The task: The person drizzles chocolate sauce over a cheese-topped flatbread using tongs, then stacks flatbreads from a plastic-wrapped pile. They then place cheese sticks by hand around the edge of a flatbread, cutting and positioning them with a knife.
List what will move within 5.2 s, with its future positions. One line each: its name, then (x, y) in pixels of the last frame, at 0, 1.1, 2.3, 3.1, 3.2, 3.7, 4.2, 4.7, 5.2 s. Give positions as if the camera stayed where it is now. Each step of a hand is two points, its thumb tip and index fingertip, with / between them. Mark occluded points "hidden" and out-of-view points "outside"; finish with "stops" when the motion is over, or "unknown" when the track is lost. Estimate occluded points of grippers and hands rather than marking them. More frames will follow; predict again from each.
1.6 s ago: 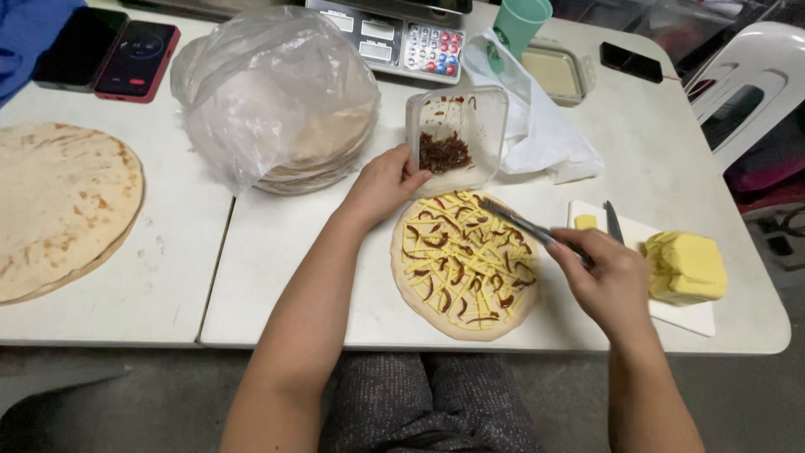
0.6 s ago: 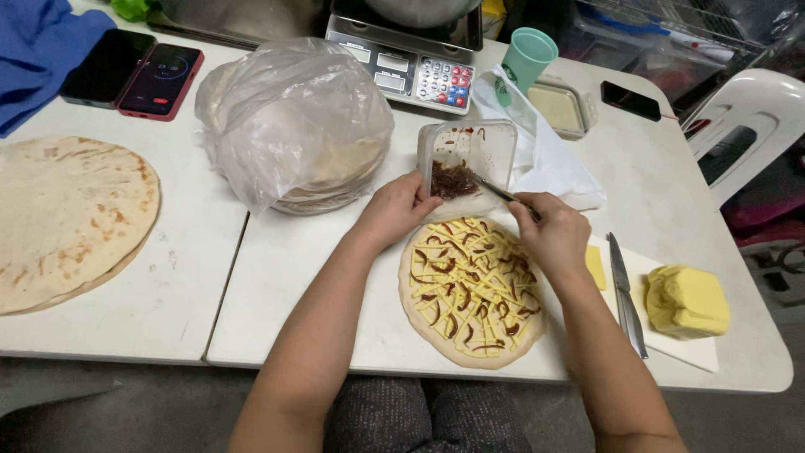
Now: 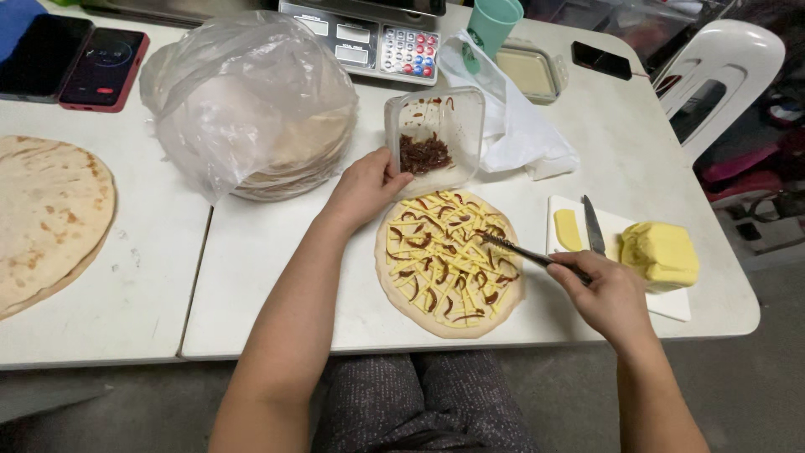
metal tongs: (533, 257) (488, 173) (525, 269) (513, 219) (495, 196) (461, 163) (490, 162) (520, 280) (518, 276)
right hand: (551, 269)/(557, 260) (498, 185)/(505, 178) (550, 282)/(550, 269) (533, 235)/(539, 225) (511, 210)/(518, 201) (473, 175)/(478, 167) (505, 173)/(512, 165) (546, 294)/(543, 280) (538, 292)/(543, 281)

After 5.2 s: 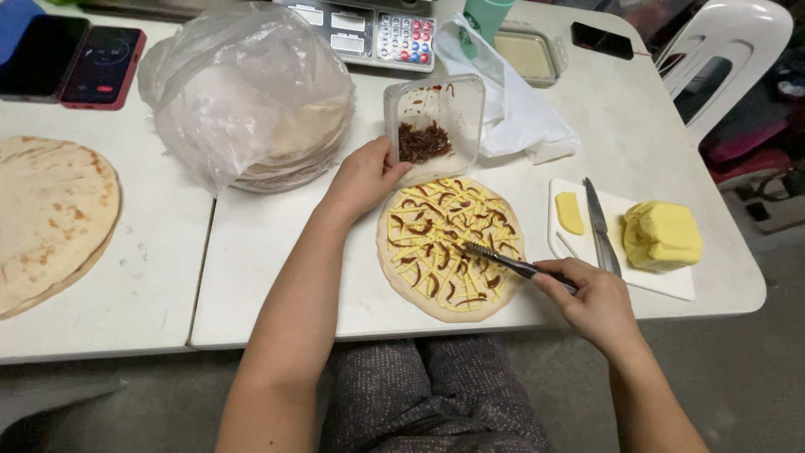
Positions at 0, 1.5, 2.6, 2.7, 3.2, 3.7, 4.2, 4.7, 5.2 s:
clear plastic tub of dark topping: (434, 126) (386, 108) (426, 125) (427, 123) (429, 124) (427, 122) (427, 121) (425, 122) (423, 127)
metal tongs: (516, 264) (523, 257) (439, 140) (438, 139) (456, 128) (497, 215) (477, 218) (522, 192) (525, 254)
left hand: (408, 168)/(388, 165) (363, 127)/(363, 143) (405, 158)/(388, 166) (405, 158)/(389, 166) (407, 157)/(391, 164) (407, 157)/(389, 166) (407, 157)/(389, 164) (407, 158)/(388, 166) (401, 162)/(383, 170)
right hand: (536, 279)/(541, 269) (542, 293)/(535, 276) (449, 150)/(456, 143) (449, 149)/(455, 143) (471, 139)/(475, 136) (514, 227)/(513, 221) (491, 233)/(499, 225) (542, 217)/(547, 206) (545, 277)/(548, 263)

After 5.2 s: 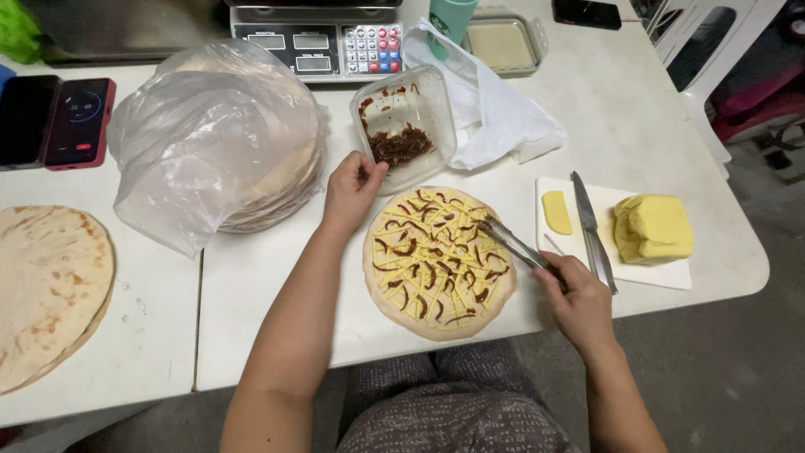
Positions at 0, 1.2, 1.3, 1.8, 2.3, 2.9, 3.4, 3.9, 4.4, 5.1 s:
clear plastic tub of dark topping: (404, 128) (413, 131) (413, 131) (410, 131) (406, 130) (407, 130) (404, 134) (403, 133) (406, 132) (383, 114)
metal tongs: (519, 248) (443, 151) (445, 148) (473, 231) (440, 239) (557, 165) (536, 241) (515, 192) (490, 172) (563, 129)
left hand: (386, 167)/(368, 176) (392, 169)/(374, 176) (392, 169)/(375, 177) (392, 169)/(374, 177) (391, 169)/(373, 178) (390, 168)/(371, 176) (381, 172)/(364, 181) (380, 172)/(362, 179) (385, 172)/(369, 178) (345, 144)/(347, 152)
right hand: (540, 269)/(543, 255) (455, 159)/(460, 155) (460, 156)/(465, 150) (497, 243)/(494, 237) (459, 250)/(462, 239) (580, 202)/(587, 186) (553, 265)/(557, 250) (527, 217)/(534, 203) (504, 192)/(510, 180) (565, 173)/(580, 150)

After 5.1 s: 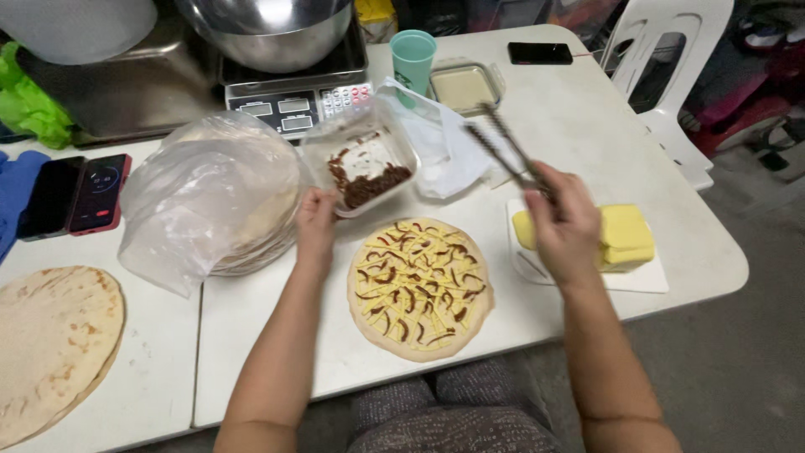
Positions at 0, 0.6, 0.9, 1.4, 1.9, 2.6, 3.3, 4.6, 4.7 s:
clear plastic tub of dark topping: (360, 159) (549, 118) (587, 138) (585, 145) stops
metal tongs: (513, 155) (796, 294) (736, 266) (583, 139) (604, 144) stops
clear plastic bag over flatbreads: (211, 199) (211, 199) (211, 199) (211, 199) (211, 199) (219, 193) (226, 180) (238, 186) (236, 187)
left hand: (332, 188)/(335, 195) (508, 122)/(503, 136) (566, 133)/(555, 145) (444, 194)/(446, 198) (256, 315)/(258, 310) (287, 279)/(293, 268) (215, 229)/(208, 218) (223, 245)/(218, 254) (228, 241)/(220, 247)
right hand: (528, 194)/(538, 172) (793, 330)/(787, 318) (738, 306)/(749, 291) (584, 148)/(605, 145) (652, 232)/(649, 221) (509, 302)/(498, 286) (309, 191)/(321, 190) (274, 233)/(262, 205) (271, 231)/(258, 207)

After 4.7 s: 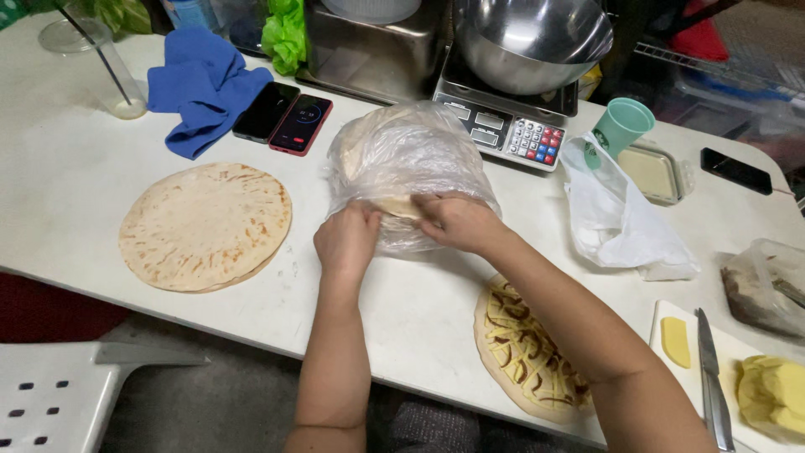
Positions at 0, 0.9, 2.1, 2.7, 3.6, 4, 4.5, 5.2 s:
clear plastic bag over flatbreads: (410, 174) (410, 173) (407, 147) (411, 156) (409, 166) (411, 153) (388, 171) (401, 176)
plain flatbread with browned center: (400, 201) (404, 198) (407, 144) (404, 153) (408, 184) (427, 214) (561, 175) (605, 310)
left hand: (377, 215)/(367, 217) (389, 222)/(381, 224) (372, 190)/(366, 185) (390, 188)/(390, 178) (400, 215)/(378, 176) (379, 143)/(376, 140) (389, 137)/(378, 130) (491, 298)/(509, 272)
right hand: (418, 224)/(414, 198) (419, 218)/(426, 208) (446, 166)/(444, 161) (428, 192)/(418, 175) (455, 217)/(439, 195) (470, 236)/(450, 222) (603, 231)/(604, 228) (631, 377)/(625, 375)

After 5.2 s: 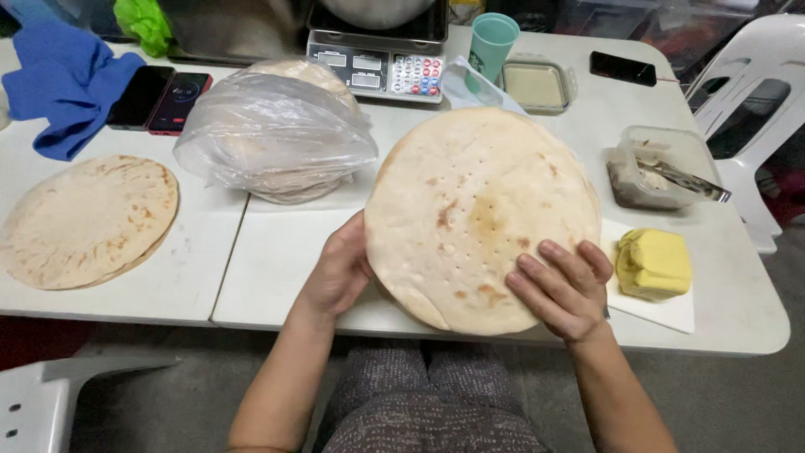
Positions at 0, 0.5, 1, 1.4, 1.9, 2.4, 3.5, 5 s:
plain flatbread with browned center: (483, 221) (529, 162) (464, 237) (452, 251) (450, 257) (448, 259) stops
left hand: (373, 232)/(397, 206) (416, 210)/(428, 186) (385, 225)/(392, 201) (387, 220)/(378, 201) (392, 224)/(389, 204) (397, 233)/(391, 214) (455, 341)/(450, 282) (299, 194)/(297, 185)
right hand: (519, 277)/(510, 276) (663, 202)/(595, 172) (535, 235)/(540, 212) (519, 260)/(534, 236) (506, 273)/(530, 252) (498, 282)/(522, 265) (455, 242)/(462, 205) (414, 208)/(430, 206)

